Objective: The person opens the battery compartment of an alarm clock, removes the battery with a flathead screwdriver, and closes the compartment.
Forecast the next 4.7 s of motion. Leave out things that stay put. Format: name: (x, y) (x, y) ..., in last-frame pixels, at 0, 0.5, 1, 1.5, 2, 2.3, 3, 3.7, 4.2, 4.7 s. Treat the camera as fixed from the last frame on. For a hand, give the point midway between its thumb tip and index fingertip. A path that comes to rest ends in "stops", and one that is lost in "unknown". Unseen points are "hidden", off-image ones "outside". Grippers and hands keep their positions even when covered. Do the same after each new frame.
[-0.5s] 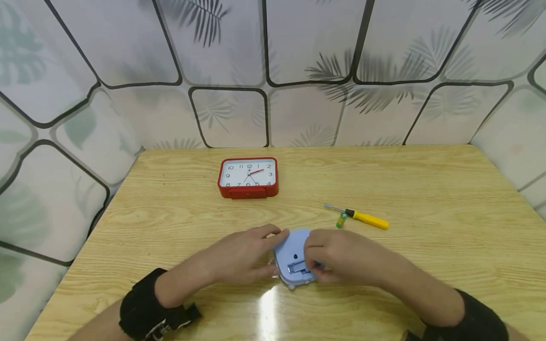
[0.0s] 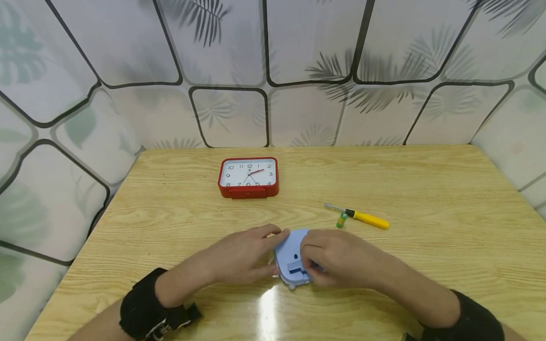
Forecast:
light blue alarm clock: (297, 257) (297, 257) (297, 256) (299, 256) (295, 257) (288, 260) (277, 252) (275, 226) (271, 223) (239, 189)
light blue battery cover: (299, 266) (298, 266) (298, 266) (301, 266) (296, 266) (289, 270) (275, 261) hidden hidden hidden
left hand: (284, 250) (285, 250) (285, 250) (285, 251) (283, 254) (280, 261) (274, 249) (275, 220) (276, 220) (240, 185)
right hand: (310, 266) (308, 268) (307, 275) (316, 263) (312, 270) (306, 272) (297, 265) (296, 248) stops

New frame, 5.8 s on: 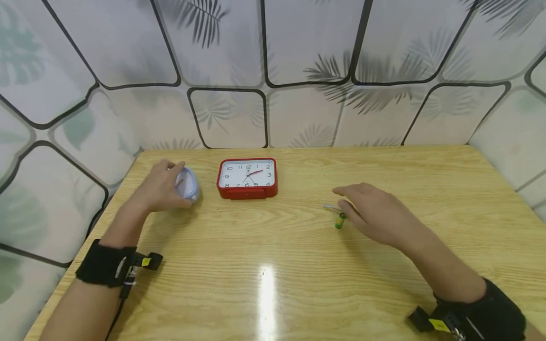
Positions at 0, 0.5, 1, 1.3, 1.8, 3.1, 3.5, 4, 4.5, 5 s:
light blue alarm clock: (184, 186) (181, 188) (179, 186) (176, 183) (171, 182) stops
red alarm clock with black back: (247, 178) (247, 178) (247, 178) (247, 178) (247, 178) (260, 223) (263, 240) (266, 253) stops
yellow-handled flathead screwdriver: (341, 210) (355, 215) (356, 215) (356, 215) (355, 214) (357, 219) stops
left hand: (189, 182) (186, 183) (184, 182) (178, 179) (216, 183) (251, 247) (248, 270) (266, 256) (267, 252) (267, 244)
right hand: (337, 199) (353, 217) (358, 219) (358, 219) (358, 219) (358, 220) (358, 220) (359, 220) (358, 221) (353, 216)

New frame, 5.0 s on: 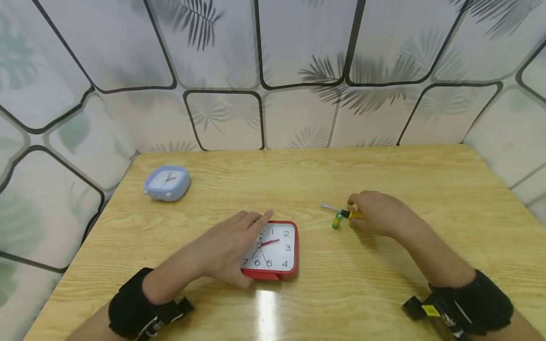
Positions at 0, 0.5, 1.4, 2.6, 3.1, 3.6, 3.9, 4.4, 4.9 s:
red alarm clock with black back: (261, 249) (271, 242) (274, 228) (287, 218) (290, 228) (291, 241) (293, 251) (295, 255) (296, 257)
black battery cover: hidden hidden hidden (293, 233) (290, 238) (291, 250) (294, 258) (295, 263) (297, 265)
left hand: (264, 245) (269, 236) (270, 224) (260, 213) (264, 221) (266, 239) (266, 252) stops
right hand: (349, 216) (349, 195) (307, 227) (309, 223) (310, 231) (308, 241) (308, 248) (308, 252) (309, 255)

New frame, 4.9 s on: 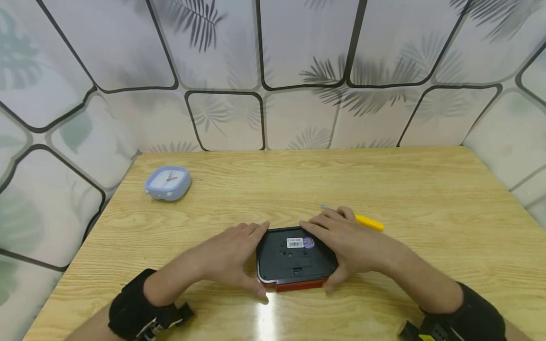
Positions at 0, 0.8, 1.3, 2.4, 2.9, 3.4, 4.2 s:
red alarm clock with black back: (296, 258) (298, 258) (298, 258) (297, 256) (297, 258) (282, 253) (279, 253)
black battery cover: (297, 265) (300, 264) (299, 265) hidden (325, 265) (332, 232) (336, 265)
left hand: (270, 255) (276, 253) (276, 254) (275, 254) (274, 254) (257, 250) (254, 248)
right hand: (310, 256) (298, 269) (299, 272) (300, 260) (307, 248) (338, 237) (335, 260)

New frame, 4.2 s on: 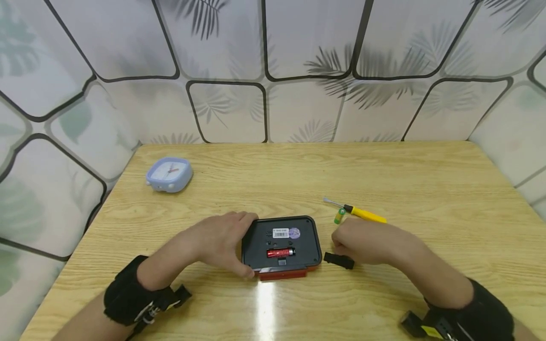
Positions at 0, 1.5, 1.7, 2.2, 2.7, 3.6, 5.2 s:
yellow-handled flathead screwdriver: (355, 211) (353, 210) (351, 193) (329, 195) (319, 223) (323, 227) (323, 230)
right hand: (338, 255) (357, 210) (357, 196) (338, 192) (324, 205) (327, 225) (322, 233)

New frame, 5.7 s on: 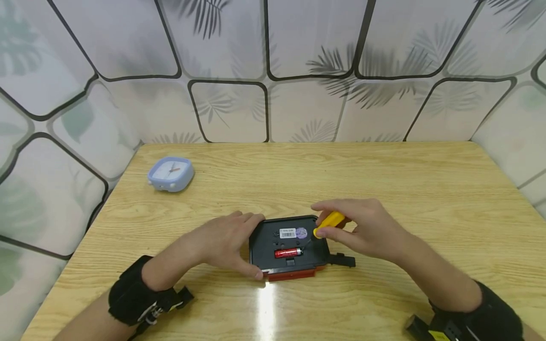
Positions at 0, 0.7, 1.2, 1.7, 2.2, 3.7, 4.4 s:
yellow-handled flathead screwdriver: (321, 230) (321, 232) (322, 231) (324, 229) (325, 228) (331, 237) (329, 242)
right hand: (316, 223) (314, 227) (319, 228) (324, 225) (322, 222) (328, 240) (328, 250)

